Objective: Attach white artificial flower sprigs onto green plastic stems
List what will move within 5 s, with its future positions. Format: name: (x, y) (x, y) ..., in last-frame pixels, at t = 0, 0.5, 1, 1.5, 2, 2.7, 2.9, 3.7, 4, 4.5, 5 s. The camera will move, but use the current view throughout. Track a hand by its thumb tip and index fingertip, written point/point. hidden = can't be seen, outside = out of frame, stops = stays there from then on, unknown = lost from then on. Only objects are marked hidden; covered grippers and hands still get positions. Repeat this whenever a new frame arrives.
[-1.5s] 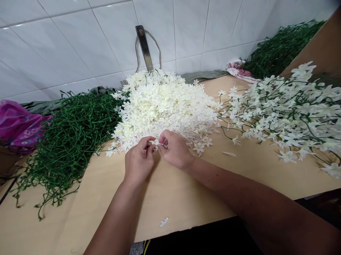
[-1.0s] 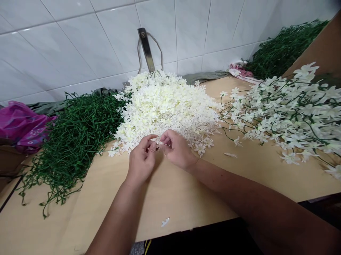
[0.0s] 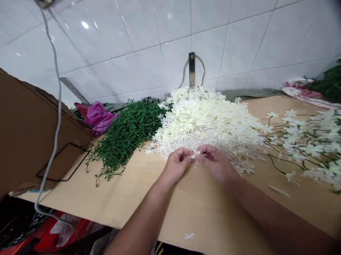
white artificial flower: (196, 154) (199, 155) (201, 153) (203, 156) (202, 158) (196, 163) (195, 161) (196, 161) (196, 160) (189, 159) (189, 159)
green plastic stem: hidden hidden hidden (193, 173) (187, 177) (181, 180) (181, 179) (187, 179) (182, 180) (172, 172) (173, 175)
left hand: (197, 156)/(194, 158) (146, 139)/(146, 136) (126, 115)/(123, 115) (202, 160)/(198, 161) (201, 160)/(196, 161) (199, 163)/(191, 164) (199, 162)/(191, 164) (199, 162)/(193, 168) (196, 160)/(192, 167) (182, 156)/(180, 160) (166, 135)/(166, 136)
right hand: (195, 157)/(200, 156) (196, 156)/(200, 157) (198, 154)/(202, 155) (202, 154)/(204, 156) (201, 158)/(205, 157) (196, 162)/(199, 163) (195, 161)/(199, 162) (195, 162)/(198, 162) (196, 160)/(198, 160) (199, 157)/(198, 161) (203, 152)/(199, 152)

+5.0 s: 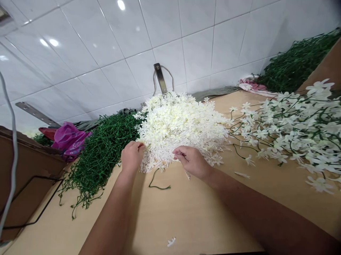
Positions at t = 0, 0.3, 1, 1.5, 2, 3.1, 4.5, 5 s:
white artificial flower: hidden (143, 142) (146, 140) (170, 152) (173, 153) (172, 154) stops
left hand: (143, 145)/(144, 146) (145, 141)/(142, 141) (149, 140)/(147, 140) (172, 147)/(169, 155) (172, 149)/(169, 153) (174, 152)/(169, 152) (174, 157)/(171, 154) (173, 156)/(170, 154)
right hand: (177, 156)/(173, 155) (177, 154)/(176, 155) (177, 153)/(176, 154) (173, 154)/(174, 154) (171, 154)/(173, 156) (173, 153)/(175, 156) (174, 155)/(176, 159) (169, 158)/(173, 155)

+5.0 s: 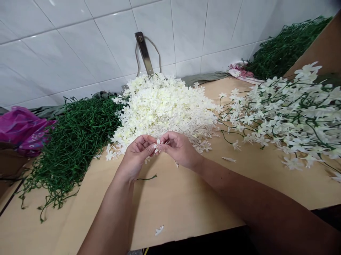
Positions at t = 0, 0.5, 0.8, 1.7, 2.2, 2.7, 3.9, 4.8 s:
white artificial flower: hidden hidden hidden (162, 179) (156, 182) (159, 177) stops
green plastic stem: (140, 179) (145, 181) (147, 180) (153, 179) (147, 178) (148, 177) (146, 176) (145, 173)
white artificial flower: (158, 145) (163, 148) (161, 152) (164, 150) (164, 150) (161, 151) stops
left hand: (160, 145)/(156, 142) (149, 182)/(151, 179) (136, 161)/(138, 163) (164, 152)/(163, 159) (161, 153)/(160, 161) (162, 151)/(157, 161) (160, 150)/(159, 160) (159, 149)/(155, 161)
right hand: (155, 147)/(161, 144) (161, 145)/(165, 146) (158, 148)/(163, 151) (164, 147)/(168, 149) (162, 150)/(166, 150) (160, 151)/(166, 152) (161, 150)/(165, 152) (158, 153)/(163, 152)

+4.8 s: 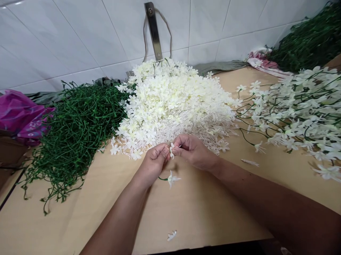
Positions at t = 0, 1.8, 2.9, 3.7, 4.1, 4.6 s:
green plastic stem: hidden hidden (156, 134) (143, 200) (152, 192) (159, 181)
right hand: (171, 151)/(177, 151) (104, 131)/(106, 129) (170, 140)/(167, 136) (76, 78)/(58, 73) (187, 158)/(182, 157) (183, 146)/(180, 149)

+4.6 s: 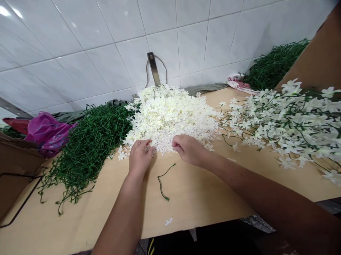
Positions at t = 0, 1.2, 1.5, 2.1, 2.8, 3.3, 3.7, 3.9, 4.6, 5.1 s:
white artificial flower: hidden (164, 145) (165, 147) (166, 145) (166, 148) (176, 141) (173, 148) (172, 148) (171, 150) (172, 151)
left hand: (153, 146)/(153, 140) (167, 146)/(164, 143) (168, 147)/(165, 145) (165, 147)/(163, 144) (169, 148)/(164, 148) (173, 167)/(171, 165) (170, 156)/(169, 155) (171, 154)/(170, 156) (171, 155)/(173, 161) (171, 153)/(169, 162)
right hand: (177, 148)/(174, 150) (167, 146)/(167, 148) (168, 148)/(168, 151) (167, 146)/(170, 146) (167, 150)/(171, 147) (175, 144)/(177, 143) (173, 148)/(175, 148) (173, 148)/(174, 148) (172, 150)/(175, 150) (171, 152)/(175, 150)

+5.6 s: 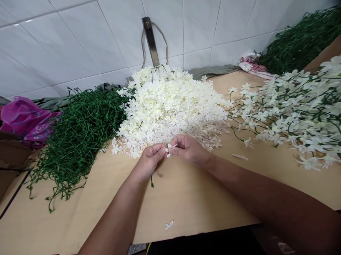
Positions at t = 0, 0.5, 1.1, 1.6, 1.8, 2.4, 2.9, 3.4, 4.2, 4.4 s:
green plastic stem: (152, 177) (156, 177) (152, 177) (156, 181) (146, 184) (165, 176) stops
white artificial flower: (169, 150) (169, 150) (170, 147) (168, 152) (169, 154) (180, 151) stops
white artificial flower: hidden hidden hidden hidden hidden hidden hidden (142, 131) (171, 140) hidden
left hand: (169, 148)/(165, 158) (172, 148)/(166, 159) (171, 146)/(168, 157) (171, 151)/(166, 161) (172, 153)/(168, 164) (145, 138)/(146, 137) (146, 133)/(146, 133) (146, 131)/(145, 130) (170, 144)/(170, 141) (180, 157)/(184, 149)
right hand: (166, 152)/(172, 149) (166, 151)/(172, 149) (169, 147)/(173, 146) (164, 153)/(171, 151) (167, 157)/(172, 153) (180, 140)/(178, 134) (180, 135)/(181, 135) (185, 127)/(184, 127) (177, 135)/(173, 135) (179, 132)/(179, 131)

